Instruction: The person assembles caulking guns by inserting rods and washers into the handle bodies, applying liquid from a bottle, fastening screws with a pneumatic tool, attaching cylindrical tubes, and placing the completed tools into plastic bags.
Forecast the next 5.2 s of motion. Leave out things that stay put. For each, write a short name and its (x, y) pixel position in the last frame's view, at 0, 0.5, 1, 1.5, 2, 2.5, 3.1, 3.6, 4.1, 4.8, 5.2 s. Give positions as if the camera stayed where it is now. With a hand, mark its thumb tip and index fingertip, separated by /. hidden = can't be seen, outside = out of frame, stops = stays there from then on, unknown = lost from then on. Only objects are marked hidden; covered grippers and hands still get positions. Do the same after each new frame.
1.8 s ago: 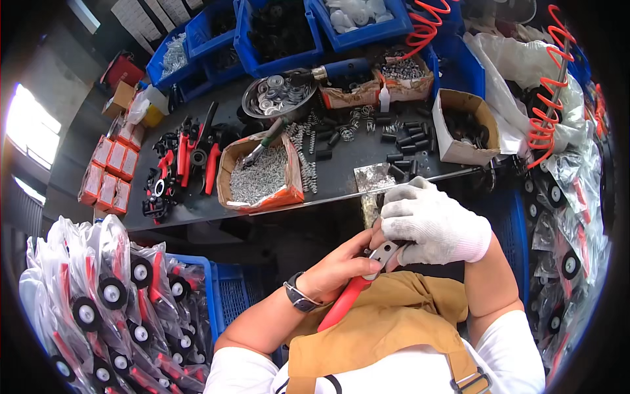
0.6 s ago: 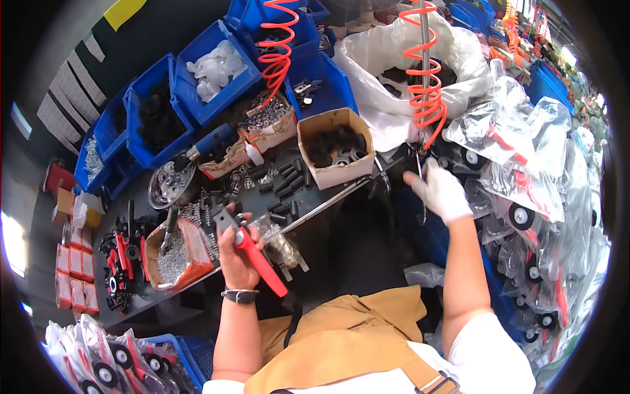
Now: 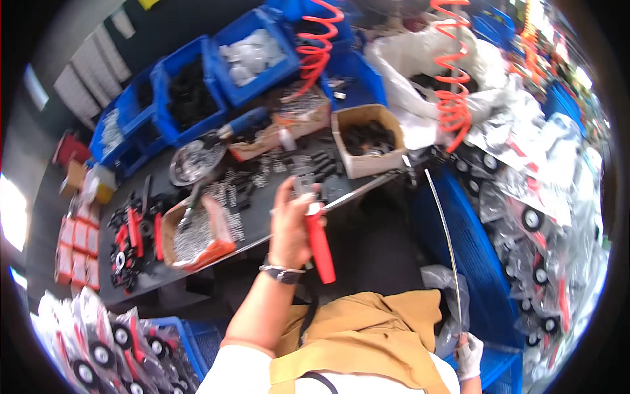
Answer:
red and black caulking gun handle body: (312, 215) (212, 211) (157, 243) (157, 253) (193, 160) (267, 203) (274, 285) (320, 255) (315, 257) (305, 262) (305, 262)
long metal rod: (448, 246) (352, 229) (246, 275) (216, 299) (260, 273) (314, 288) hidden hidden hidden hidden hidden
left hand: (306, 197)/(299, 179) (240, 225)/(208, 200) (163, 273)/(160, 224) (203, 281)/(173, 256) (227, 205)/(179, 176) (284, 241)/(270, 239) (312, 333)/(344, 339) (353, 289)/(366, 268) (346, 283)/(355, 270) (143, 200)/(146, 195) (173, 195)/(174, 189)
right hand: (462, 334)/(455, 340) (458, 271)/(461, 262) (264, 132)/(265, 130) (248, 121)/(241, 112) (219, 174)/(186, 179) (314, 198)/(317, 149) (313, 282)/(310, 268) (259, 195)/(252, 192) (262, 199)/(246, 185) (376, 140)/(377, 134) (399, 130)/(398, 122)

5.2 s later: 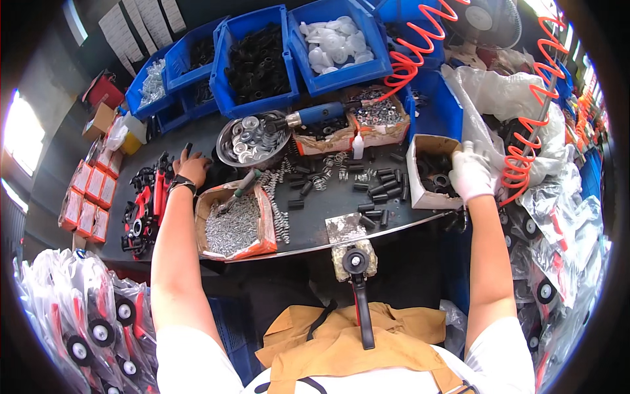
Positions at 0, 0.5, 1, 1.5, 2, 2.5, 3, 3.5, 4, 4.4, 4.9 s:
small white glue bottle: (357, 146) (357, 146) (357, 146) (357, 146) (357, 146) (357, 145) (365, 149) (376, 197) (362, 253) (359, 260) (361, 264)
black round barrel cap: hidden hidden (202, 150) (362, 261) (354, 260) stops
black threaded plug: hidden hidden hidden hidden hidden hidden hidden (330, 219) (339, 269) (340, 276) (336, 269)
left hand: (205, 168)/(207, 161) (191, 159)/(193, 149) (204, 156)/(201, 154) (372, 283)/(355, 251) (181, 113)/(188, 120) (232, 126)/(238, 131) (258, 80)/(256, 82) (335, 226)/(332, 204) (347, 287)/(328, 256) (348, 291)/(331, 260) (341, 283)/(332, 259)
right hand: (462, 167)/(462, 157) (377, 273)/(364, 264) (370, 271)/(363, 267) (375, 168)/(374, 162) (366, 160)/(370, 142) (359, 158)/(368, 135) (359, 156)/(368, 142) (378, 211)/(374, 187) (379, 245)/(373, 238) (375, 258)/(369, 256) (376, 261)/(371, 260)

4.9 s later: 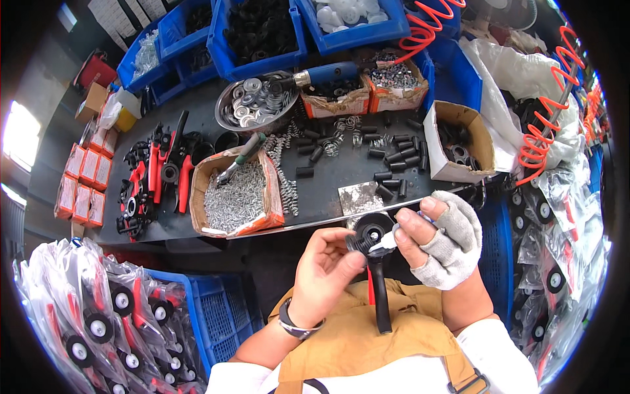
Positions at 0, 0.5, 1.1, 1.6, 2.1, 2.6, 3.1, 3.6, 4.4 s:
blue pneumatic wrench: (319, 75) (319, 75) (319, 75) (314, 75) (377, 145) (437, 238) (424, 224) (434, 224) (430, 218)
small white glue bottle: (388, 240) (384, 244) (379, 103) (381, 104) stops
black threaded plug: (356, 245) (358, 246) (339, 227) hidden hidden hidden hidden hidden hidden
left hand: (363, 261)/(351, 233) (356, 248)/(357, 243) (348, 247)/(334, 214) (385, 235)/(384, 217) (390, 247)/(380, 216) (397, 247)/(371, 219) (409, 242)/(373, 213) (407, 237)/(378, 216) (405, 257)/(387, 200)
right hand: (404, 238)/(401, 237) (399, 241)/(396, 241) (371, 114)/(383, 104) (328, 76)/(325, 63) (392, 161)/(382, 124) (436, 266)/(440, 234) (435, 250)/(438, 212) (443, 246)/(443, 217) (435, 236)/(436, 213)

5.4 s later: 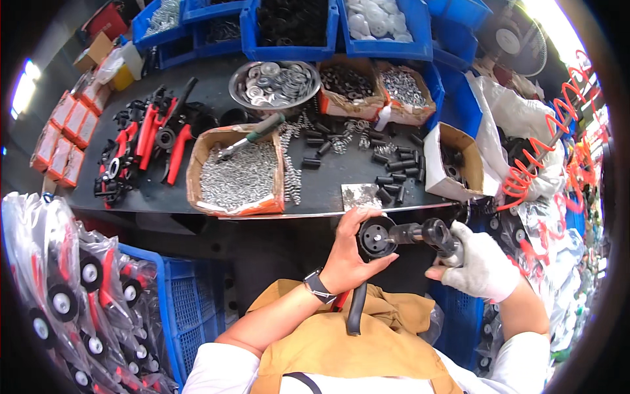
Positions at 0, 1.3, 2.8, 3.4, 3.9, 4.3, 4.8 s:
blue pneumatic wrench: (445, 244) (427, 241) (347, 77) stops
white plastic plunger disc: hidden hidden hidden hidden hidden (360, 3) (355, 43)
left hand: (388, 256)/(367, 207) (390, 253)/(369, 211) (407, 235)/(399, 219) (373, 204)/(373, 167) (409, 43)/(393, 49) (368, 11)/(356, 11) (261, 82)/(259, 76)
right hand: (430, 277)/(448, 242) (434, 255)/(431, 235) (351, 241)/(350, 233) (402, 101)/(400, 101) (407, 221)/(406, 204) (394, 239)/(391, 232) (388, 257)/(405, 228)

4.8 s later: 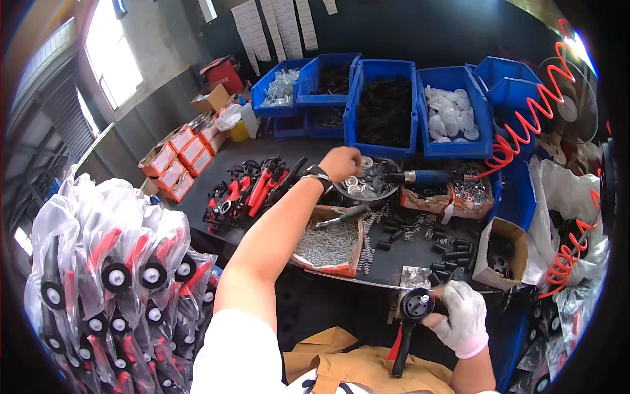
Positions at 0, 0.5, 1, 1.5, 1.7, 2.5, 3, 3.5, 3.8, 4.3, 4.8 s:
red and black caulking gun handle body: (408, 329) (408, 329) (408, 329) (408, 329) (408, 329) (408, 329) (408, 329) (408, 329) (408, 329) (406, 334) (367, 335)
black round barrel cap: (417, 304) (417, 304) (417, 304) (417, 304) (417, 304) hidden hidden hidden hidden hidden (376, 320)
white plastic plunger disc: (428, 149) (413, 207) (387, 273) (385, 281) (390, 284) (410, 295) (422, 301) (420, 299) (423, 303) (421, 301) (357, 287)
left hand: (358, 171)/(356, 165) (357, 178)/(357, 176) (406, 280)/(408, 270) (405, 287)/(407, 280) (412, 289)/(413, 282) (437, 315)/(449, 294) (428, 321)/(431, 271) (422, 316)/(408, 268) (417, 314)/(408, 265) (421, 309)/(408, 268) (387, 342)/(336, 207)
right hand: (416, 321)/(438, 303) (449, 296)/(443, 293) (445, 293)/(441, 299) (432, 298)/(432, 296) (437, 295)/(437, 302) (472, 192)/(471, 188) (455, 273)/(460, 262) (429, 315)/(428, 302) (424, 333)/(432, 294) (427, 308)/(429, 302) (421, 357)/(435, 329)

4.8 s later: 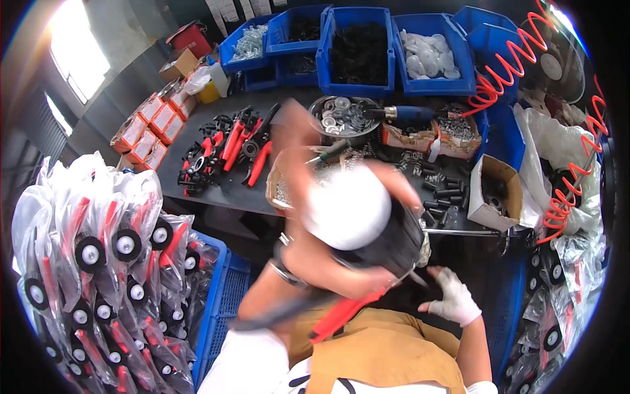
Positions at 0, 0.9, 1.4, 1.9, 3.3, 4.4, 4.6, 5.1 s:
red and black caulking gun handle body: (369, 271) (439, 208) (422, 212) (391, 244) (446, 303) (465, 287) (464, 304) (430, 270)
long metal rod: (417, 279) (329, 53) (320, 118) (284, 177) (397, 239) (440, 212) (433, 207) (386, 160)
black round barrel cap: (382, 236) (423, 177) (371, 167) (344, 214) (420, 294) (445, 264) (451, 277) (405, 243)
white plastic plunger disc: (346, 205) outside outside (178, 95) (390, 125) (457, 130) (421, 111) (368, 66)
black ribbed screw collar: hidden hidden hidden hidden hidden (483, 345) (464, 282) (402, 238)
left hand: (392, 282)/(307, 102) (431, 262)/(412, 223) (420, 245)/(409, 206) (402, 269)/(401, 272) (433, 303)/(433, 293) (426, 290)/(447, 277) (429, 304)/(455, 290) (413, 270)/(417, 254)
right hand: (422, 308)/(432, 276) (486, 267)/(454, 254) (469, 261)/(463, 250) (532, 176)/(531, 175) (436, 336)/(450, 332) (479, 354)/(494, 343) (458, 313)/(470, 295) (488, 273)/(503, 259)

